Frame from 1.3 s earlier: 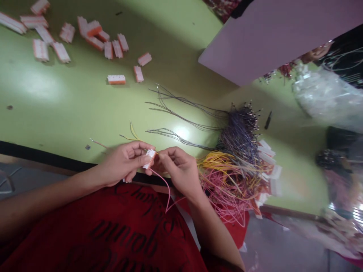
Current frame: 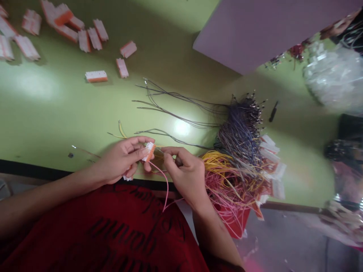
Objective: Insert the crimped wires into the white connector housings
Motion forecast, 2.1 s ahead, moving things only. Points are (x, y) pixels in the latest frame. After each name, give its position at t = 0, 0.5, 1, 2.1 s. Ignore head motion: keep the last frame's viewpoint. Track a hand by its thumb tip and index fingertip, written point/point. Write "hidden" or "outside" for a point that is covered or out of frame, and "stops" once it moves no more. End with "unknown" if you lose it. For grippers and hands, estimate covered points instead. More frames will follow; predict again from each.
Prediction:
right hand: (167, 153)/(159, 153) (166, 153)/(160, 156) (165, 152)/(159, 155) (160, 149)/(156, 154)

